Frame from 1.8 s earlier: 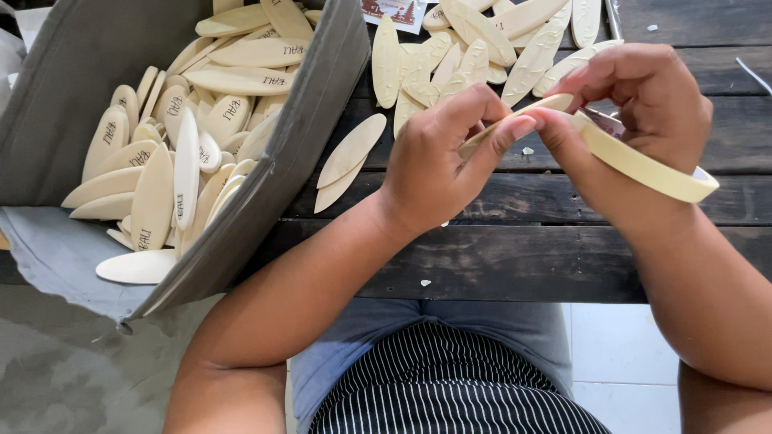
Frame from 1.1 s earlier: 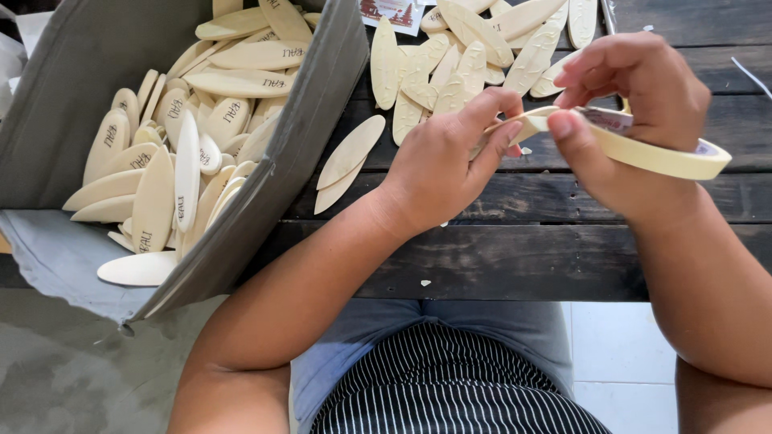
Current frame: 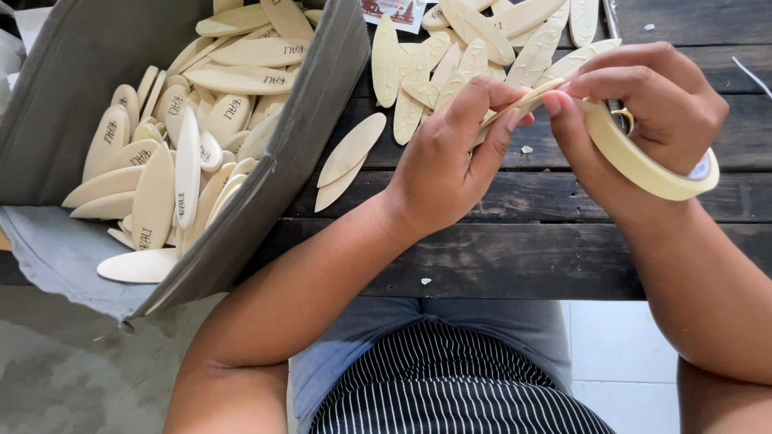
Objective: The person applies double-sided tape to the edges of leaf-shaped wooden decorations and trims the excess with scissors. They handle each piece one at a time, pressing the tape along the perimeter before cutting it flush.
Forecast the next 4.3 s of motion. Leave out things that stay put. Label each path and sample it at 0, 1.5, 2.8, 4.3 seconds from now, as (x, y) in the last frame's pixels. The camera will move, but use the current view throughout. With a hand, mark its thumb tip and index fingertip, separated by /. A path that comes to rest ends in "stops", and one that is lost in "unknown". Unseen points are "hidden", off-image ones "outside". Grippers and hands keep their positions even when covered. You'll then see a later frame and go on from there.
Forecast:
leaf-shaped wooden piece with tape: (516, 107) (499, 110) (497, 128) (483, 121)
left hand: (514, 118)/(529, 99) (509, 110)/(510, 106) (533, 124)/(511, 133) (525, 115)/(523, 111)
right hand: (546, 91)/(569, 96) (546, 106)/(559, 113) (546, 111)/(565, 120) (534, 101)/(545, 100)

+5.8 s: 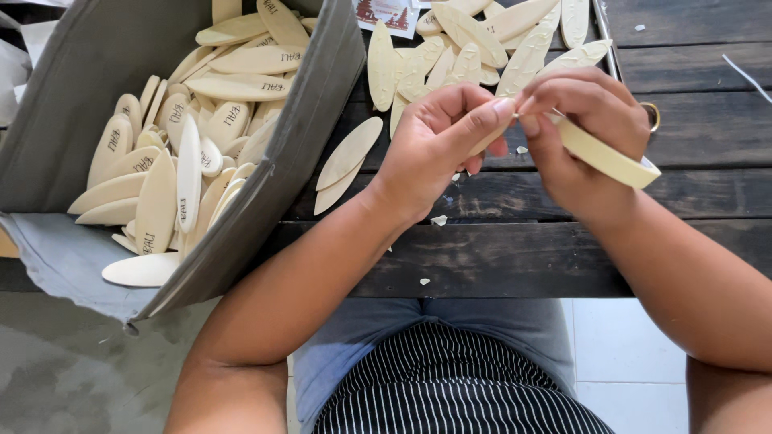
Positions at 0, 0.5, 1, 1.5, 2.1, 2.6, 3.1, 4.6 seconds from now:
leaf-shaped wooden piece with tape: (485, 133) (490, 123) (467, 95) (462, 97) (482, 104) (505, 102) (539, 72) (453, 77)
roll of cream tape: (606, 152) (609, 139) (622, 116) (581, 146) (533, 155) stops
gold-handled scissors: (615, 60) (615, 60) (615, 60) (615, 60) (615, 60) (615, 60) (615, 60) (628, 113)
left hand: (505, 109)/(503, 124) (506, 102)/(513, 112) (471, 76)/(491, 78) (480, 84)/(488, 79) (497, 104)/(505, 65) (510, 117)/(519, 68) (496, 98)/(509, 94) (461, 75)/(452, 68)
right hand: (526, 110)/(527, 108) (534, 103)/(541, 100) (539, 95)/(527, 154) (496, 173)/(545, 199) (525, 95)/(534, 79) (532, 87)/(541, 88) (572, 53)/(583, 49) (620, 161)/(641, 157)

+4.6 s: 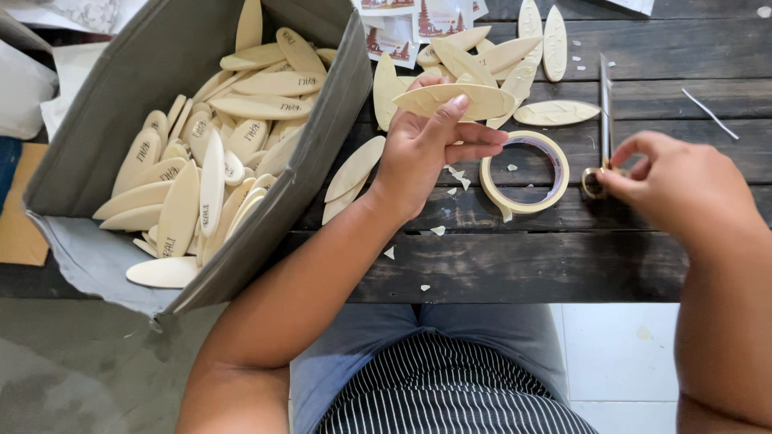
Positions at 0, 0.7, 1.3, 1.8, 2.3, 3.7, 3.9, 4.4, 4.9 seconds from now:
leaf-shaped wooden piece with tape: (454, 101) (442, 110) (415, 96) (422, 100) (410, 92) (416, 91) stops
gold-handled scissors: (604, 135) (645, 256) (522, 101) (513, 129) (513, 120) (512, 113) (514, 112) (523, 108) (532, 119)
left hand: (461, 100)/(453, 94) (485, 119)/(480, 99) (455, 98)/(456, 77) (459, 106)/(465, 84) (447, 97)/(453, 71) (447, 95)/(448, 69) (447, 94)/(450, 72) stops
right hand: (600, 178)/(618, 176) (653, 319)/(655, 300) (512, 199)/(550, 135) (500, 226)/(550, 151) (503, 204)/(556, 157) (516, 170)/(559, 142) (522, 165)/(564, 142) (531, 152)/(568, 146) (510, 195)/(566, 146)

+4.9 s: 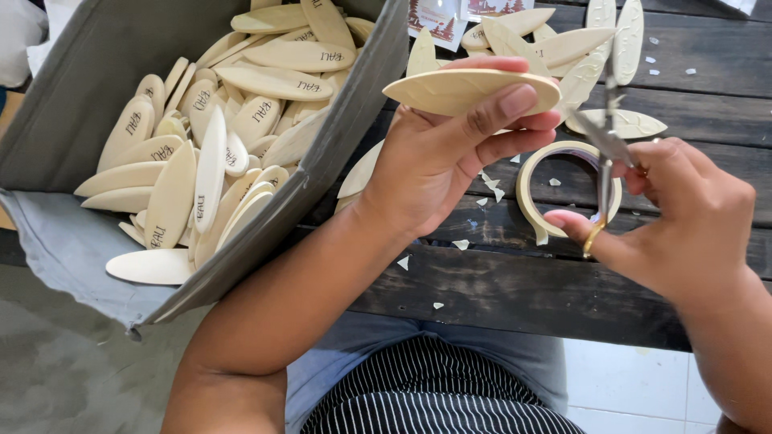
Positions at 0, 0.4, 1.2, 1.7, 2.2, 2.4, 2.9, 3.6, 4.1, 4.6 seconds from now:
leaf-shaped wooden piece with tape: (470, 92) (474, 94) (466, 89) (462, 87) (460, 84) (469, 93) (480, 104) (483, 104) (467, 97) (468, 93)
gold-handled scissors: (609, 145) (581, 143) (582, 126) (589, 123) (619, 138) (648, 136) (576, 132) (565, 123) (555, 109) (588, 121)
left hand: (515, 104)/(525, 72) (509, 108)/(518, 73) (504, 96)/(505, 66) (500, 93)/(502, 62) (509, 88)/(509, 60) (518, 102)/(523, 75) (519, 112)/(526, 83) (521, 112)/(524, 88) (505, 98)/(510, 73) (508, 94)/(509, 70)
right hand: (551, 218)/(628, 170) (539, 209)/(605, 184) (555, 183)/(621, 179) (571, 165)/(630, 167) (571, 164)/(619, 172) (570, 207)/(618, 181) (525, 210)/(605, 184) (519, 200)/(597, 182) (522, 175)/(604, 168) (537, 189)/(577, 181)

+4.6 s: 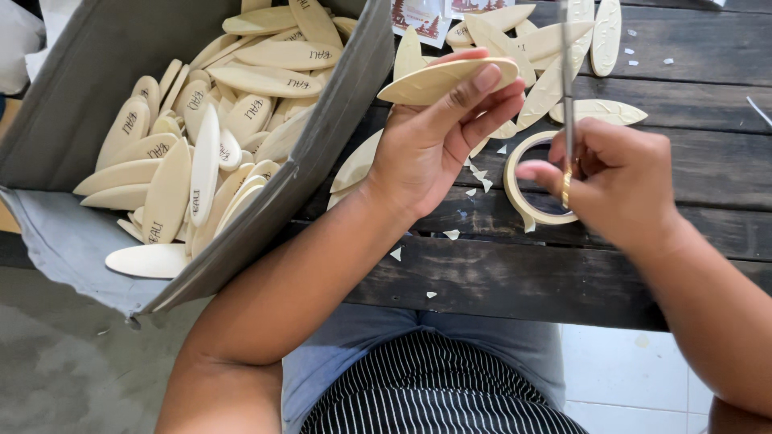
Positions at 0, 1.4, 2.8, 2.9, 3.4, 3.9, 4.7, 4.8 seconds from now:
leaf-shaped wooden piece with tape: (448, 82) (459, 85) (472, 104) (469, 101) (448, 82) (490, 99) (451, 107) (451, 107)
gold-handled scissors: (567, 108) (557, 116) (579, 123) (543, 129) (650, 78) (702, 102) (681, 99) (681, 99)
left hand: (484, 81)/(486, 60) (503, 104)/(519, 76) (519, 120)/(525, 98) (518, 117)/(519, 96) (503, 95)/(513, 86) (480, 92)/(454, 115) (479, 106)/(475, 86) (425, 82)/(421, 56)
right hand: (521, 177)/(559, 167) (525, 186)/(619, 165) (523, 186)/(547, 115) (512, 190)/(543, 109) (599, 105)/(617, 88) (661, 140)/(722, 130) (507, 207)/(530, 190) (513, 204)/(527, 192)

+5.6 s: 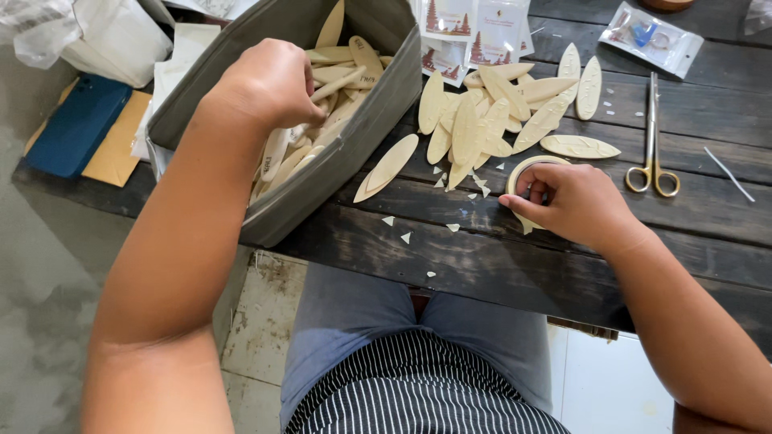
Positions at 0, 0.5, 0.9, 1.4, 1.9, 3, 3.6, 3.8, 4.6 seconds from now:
leaf-shaped wooden piece with tape: hidden (304, 47) (418, 74) (453, 143) (438, 155) stops
bunch of leaf-shaped wooden pieces: hidden hidden hidden hidden hidden hidden (318, 96) (315, 90) (327, 82)
left hand: (315, 120)/(305, 108) (289, 23)/outside (405, 33)/(411, 5) (459, 119)/(457, 79) (325, 67)/(332, 54) (314, 45)/(286, 82) (335, 110)/(291, 78) (323, 120)/(298, 79) (326, 113)/(308, 54)

